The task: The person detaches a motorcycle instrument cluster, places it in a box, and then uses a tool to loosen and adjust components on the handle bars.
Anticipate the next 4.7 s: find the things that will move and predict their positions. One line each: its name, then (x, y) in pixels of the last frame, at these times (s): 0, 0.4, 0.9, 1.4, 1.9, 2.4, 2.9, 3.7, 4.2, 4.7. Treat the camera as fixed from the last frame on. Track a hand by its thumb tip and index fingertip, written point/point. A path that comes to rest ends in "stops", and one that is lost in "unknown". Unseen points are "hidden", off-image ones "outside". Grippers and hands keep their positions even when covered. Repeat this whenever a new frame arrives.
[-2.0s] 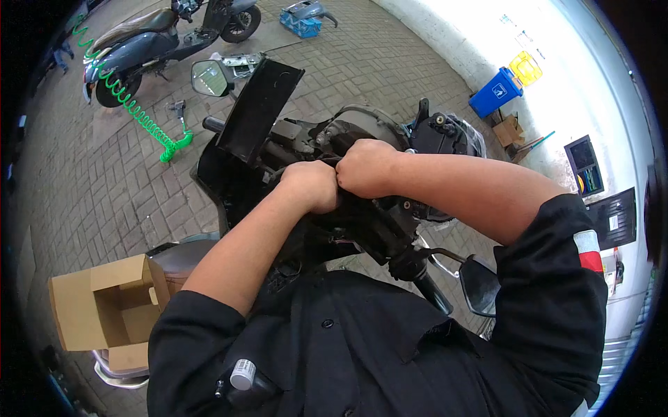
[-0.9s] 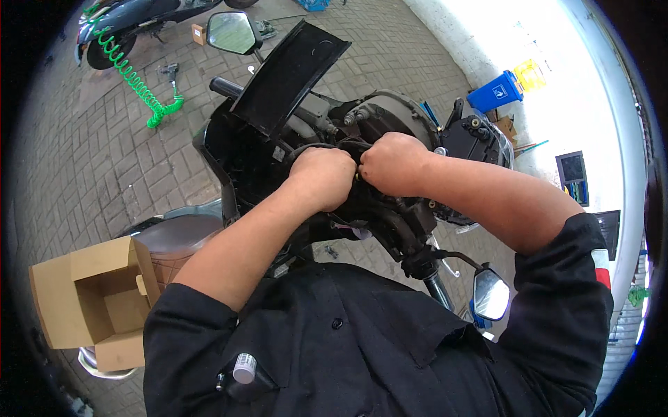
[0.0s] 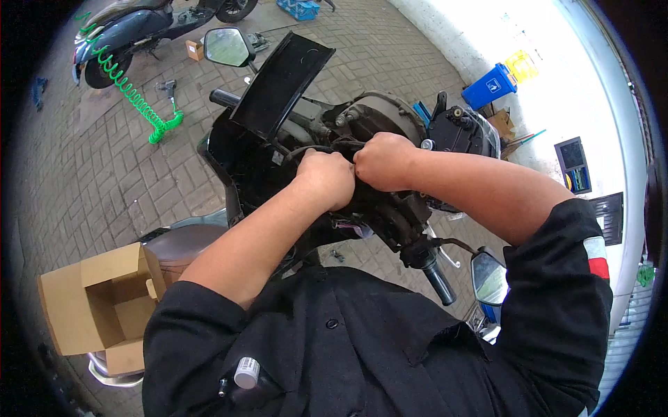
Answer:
left hand: (336, 187)/(332, 183) (328, 188)/(329, 185) (324, 189)/(330, 186) (344, 187)/(335, 183) (332, 189)/(332, 188) (326, 190)/(330, 188) (331, 177)/(327, 176) (336, 166)/(331, 164) (337, 169)/(331, 166) (332, 173)/(332, 169)
right hand: (374, 174)/(375, 172) (372, 173)/(374, 174) (368, 177)/(373, 177) (374, 177)/(377, 176) (370, 175)/(374, 175) (368, 175)/(372, 176) (355, 185)/(365, 178) (360, 179)/(363, 165) (354, 185)/(358, 155) (352, 178)/(353, 155)

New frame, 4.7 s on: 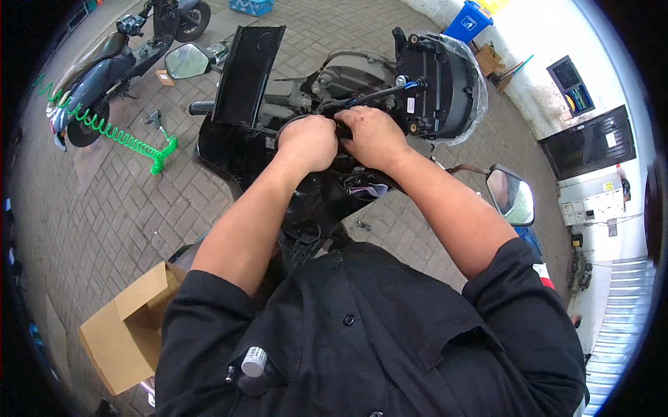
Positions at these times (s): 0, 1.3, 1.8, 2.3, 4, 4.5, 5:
black wiring cable with connector: (338, 125) (339, 123) (345, 129) (344, 131) (335, 135) (330, 133) (352, 115)
left hand: (325, 140)/(325, 137) (333, 141)/(326, 127) (337, 144)/(331, 133) (333, 142)/(333, 133) (335, 144)/(327, 139) (329, 145)/(318, 133) (329, 111)/(321, 102)
right hand: (346, 140)/(340, 118) (347, 136)/(343, 121) (355, 144)/(362, 137) (346, 132)/(347, 142) (345, 133)/(355, 137) (510, 309)/(490, 267) (441, 213)/(439, 207)

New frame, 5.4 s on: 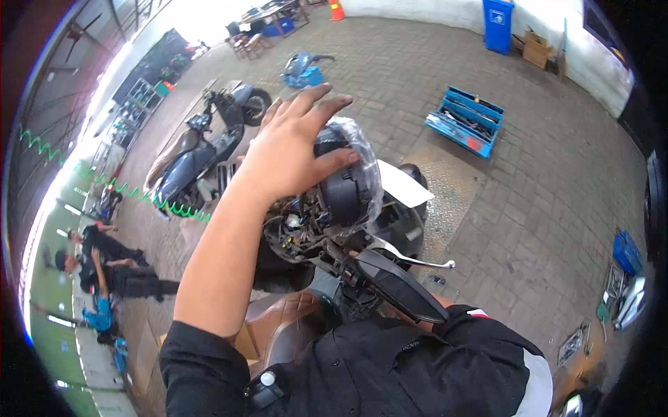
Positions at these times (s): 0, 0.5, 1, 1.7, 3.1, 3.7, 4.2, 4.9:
black plastic-wrapped headlight unit: (344, 177) (344, 177) (344, 177) (342, 169) (294, 176) (306, 168) (298, 175) (292, 172)
left hand: (332, 147)/(333, 97) (204, 254)/(201, 242) (220, 233)/(220, 222) (317, 128)/(316, 119) (249, 164)/(275, 159) (267, 158)/(283, 156) (280, 179)/(265, 163) (244, 246)/(241, 221)
right hand: (368, 275)/(370, 265) (367, 266)/(366, 254) (399, 289)/(409, 287) (359, 225)/(374, 208) (321, 202)/(343, 160) (327, 216)/(371, 144) (338, 214)/(374, 150) (324, 223)/(355, 155)

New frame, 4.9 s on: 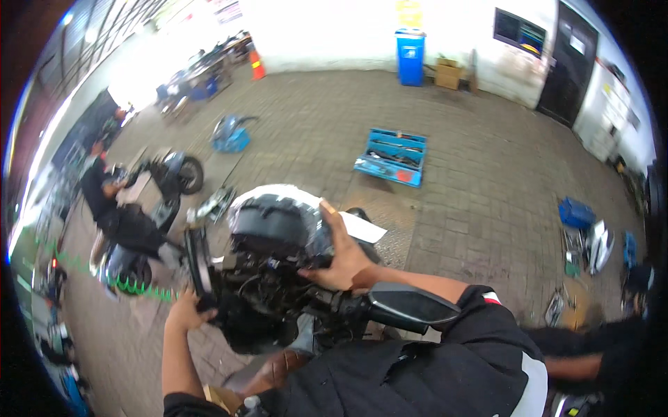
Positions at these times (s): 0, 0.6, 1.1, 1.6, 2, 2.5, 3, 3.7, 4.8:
black plastic-wrapped headlight unit: (278, 224) (281, 225) (284, 225) (284, 224) (286, 224) (287, 222) (296, 212) (295, 214) (293, 219)
left hand: (216, 314)/(207, 289) (212, 314)/(212, 293) (215, 318)/(212, 301) (213, 315)/(212, 298) (213, 311)/(213, 291) (216, 313)/(207, 294) (311, 347)/(306, 331) (347, 289)/(342, 279) (283, 323)/(281, 319)

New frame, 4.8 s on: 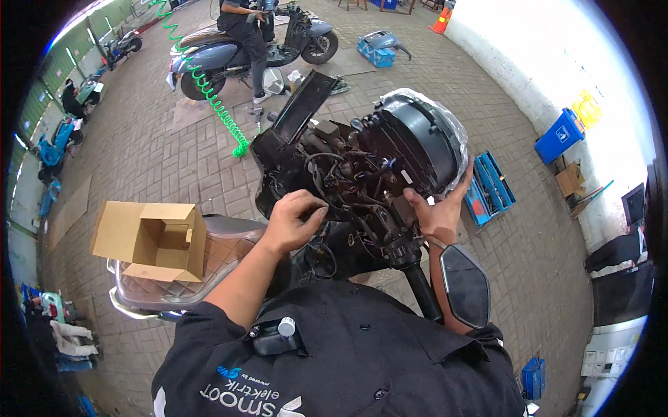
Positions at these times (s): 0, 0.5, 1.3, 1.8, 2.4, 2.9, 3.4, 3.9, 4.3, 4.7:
black plastic-wrapped headlight unit: (414, 144) (422, 146) (397, 131) stops
left hand: (321, 211)/(322, 206) (325, 200)/(327, 194) (357, 190)/(355, 175) (360, 178)/(364, 167) (359, 174)/(366, 167) (362, 181)/(367, 173) stops
right hand: (404, 194)/(473, 158) (414, 201)/(484, 148) (413, 180)/(408, 137) (368, 190)/(374, 185) (374, 177)/(379, 170) (378, 177)/(383, 170) (380, 178)/(388, 172) (373, 174)/(386, 168) (376, 178)/(384, 178) (378, 174)/(386, 175)

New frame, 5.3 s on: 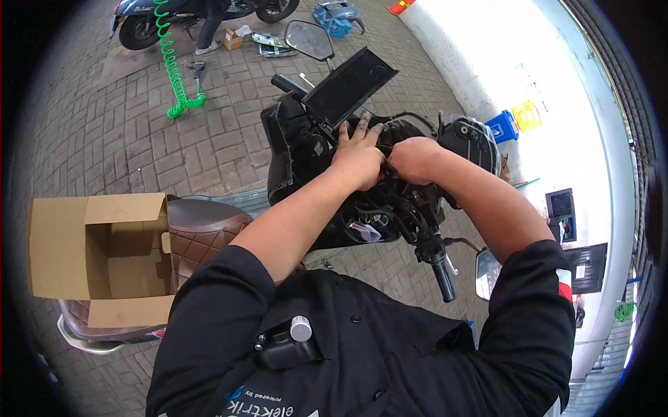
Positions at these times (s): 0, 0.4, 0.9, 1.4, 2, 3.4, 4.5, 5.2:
left hand: (374, 176)/(381, 161) (371, 175)/(382, 163) (374, 173)/(383, 164) (377, 170)/(380, 162) (376, 163)/(373, 158) (379, 167)/(374, 163) (379, 172)/(371, 168) (391, 177)/(370, 160)

